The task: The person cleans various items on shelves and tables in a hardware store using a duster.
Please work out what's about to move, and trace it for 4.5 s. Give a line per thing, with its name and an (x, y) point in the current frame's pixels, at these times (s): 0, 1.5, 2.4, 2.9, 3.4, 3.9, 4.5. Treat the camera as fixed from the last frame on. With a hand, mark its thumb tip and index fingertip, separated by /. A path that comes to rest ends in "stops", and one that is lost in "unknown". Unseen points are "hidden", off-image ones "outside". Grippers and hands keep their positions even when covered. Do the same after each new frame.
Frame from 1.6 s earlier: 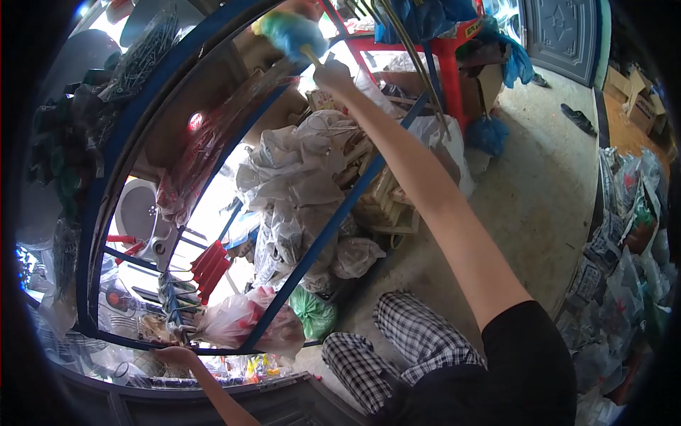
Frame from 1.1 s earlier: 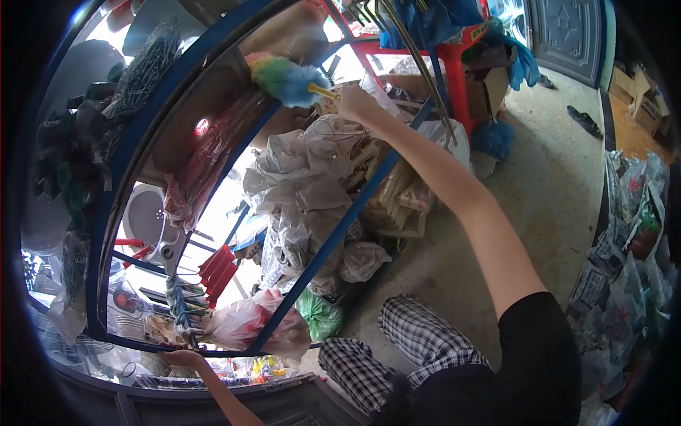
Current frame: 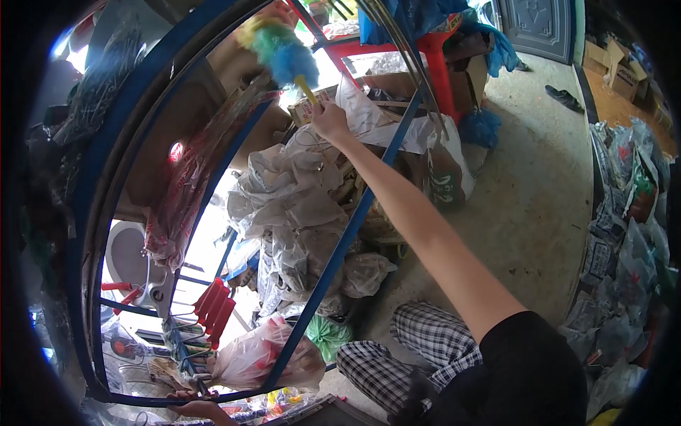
rainbow feather duster with yellow handle: (289, 64) (333, 44) (281, 99) (269, 283) (192, 109) (330, 262) (336, 105)
left hand: (165, 403)/(163, 384) (171, 403)/(178, 394) (169, 401)/(178, 393) (172, 399)/(171, 386) (168, 396)/(171, 382) (170, 395)/(167, 382) (172, 397)/(177, 387)
right hand: (315, 104)/(318, 109) (319, 106)/(301, 127) (294, 208)/(293, 231) (355, 339)/(359, 349) (210, 208)/(208, 252) (408, 341)/(407, 346) (339, 146)/(337, 159)

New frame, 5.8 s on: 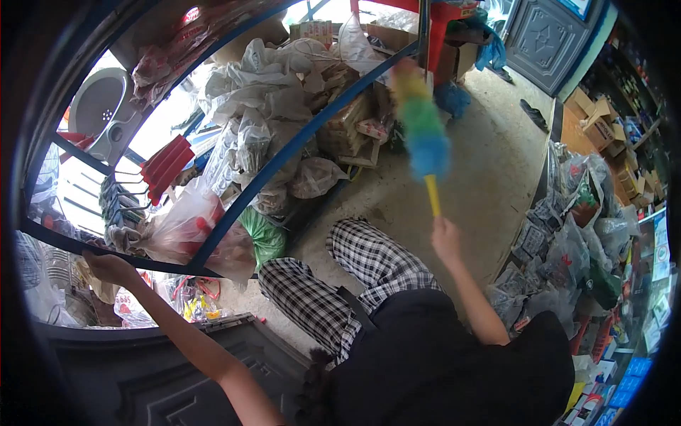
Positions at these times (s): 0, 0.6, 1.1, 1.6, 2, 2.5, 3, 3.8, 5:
rainbow feather duster with yellow handle: (425, 143) (410, 130) (389, 126) (385, 107) (408, 69) (320, 161) (284, 170) (130, 113) (48, 149)
left hand: (87, 256)/(93, 245) (85, 254)/(95, 241) (84, 257)/(94, 243) (84, 260)/(92, 248) (88, 258)/(97, 247) (211, 277)/(186, 289) (293, 321)/(291, 321) (299, 307)/(288, 316) (295, 303)/(287, 314)
right hand: (438, 218)/(434, 229) (413, 211)/(409, 226) (384, 199)/(375, 214) (373, 168)/(359, 182) (398, 116)/(390, 131) (402, 221)/(406, 224) (366, 237)/(368, 247) (163, 192)/(169, 199) (251, 65)/(255, 65)

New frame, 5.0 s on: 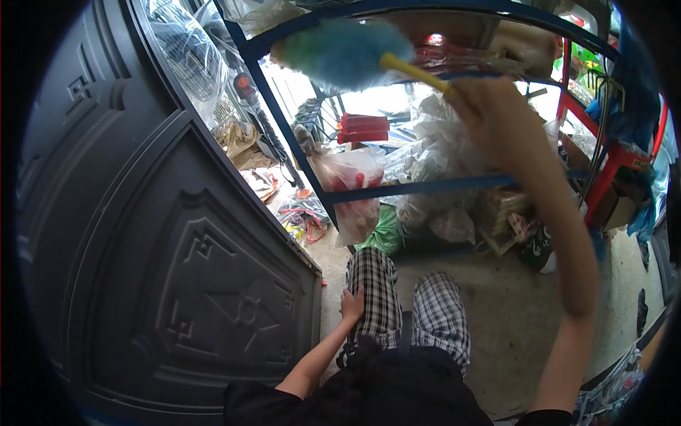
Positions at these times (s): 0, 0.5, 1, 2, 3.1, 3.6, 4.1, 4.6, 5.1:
rainbow feather duster with yellow handle: (349, 55) (437, 69) (344, 61) (362, 58) (468, 74) (563, 90) (380, 40) (340, 60) (448, 138)
left hand: (362, 287)/(347, 290) (371, 284)/(356, 287) (392, 284)/(382, 264) (388, 296)/(382, 280) (386, 279)/(383, 266) (393, 279)/(389, 267) (398, 279)/(395, 268) (396, 282)/(395, 270) (363, 257)/(363, 261)
right hand: (457, 103)/(459, 105) (539, 133)/(540, 128) (417, 96)/(425, 97) (420, 69)/(425, 78) (543, 145)/(524, 148) (624, 187)/(607, 190) (528, 81)/(537, 100) (436, 108)/(436, 95) (508, 230)/(509, 212)

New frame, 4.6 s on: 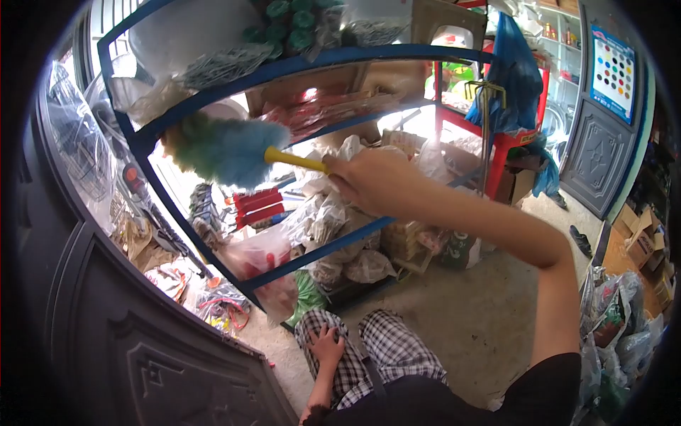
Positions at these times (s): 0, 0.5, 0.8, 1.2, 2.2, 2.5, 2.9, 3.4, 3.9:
rainbow feather duster with yellow handle: (236, 151) (347, 197) (379, 230) (378, 235) (379, 247) (379, 248) (393, 244) (420, 204) (342, 177)
left hand: (342, 339)/(335, 329) (299, 329)/(300, 332) (327, 345)/(321, 329) (339, 347)/(313, 336) (315, 348)/(293, 346) (329, 353)/(297, 351) (273, 321)/(245, 322) (153, 184)/(166, 175) (166, 182)/(161, 186)
right hand: (340, 182)/(336, 168) (430, 259)/(424, 243) (418, 299)/(417, 297) (412, 301)/(410, 300) (398, 303)/(392, 309) (397, 302)/(392, 307) (418, 304)/(415, 306) (429, 270)/(429, 258) (347, 208)/(349, 207)

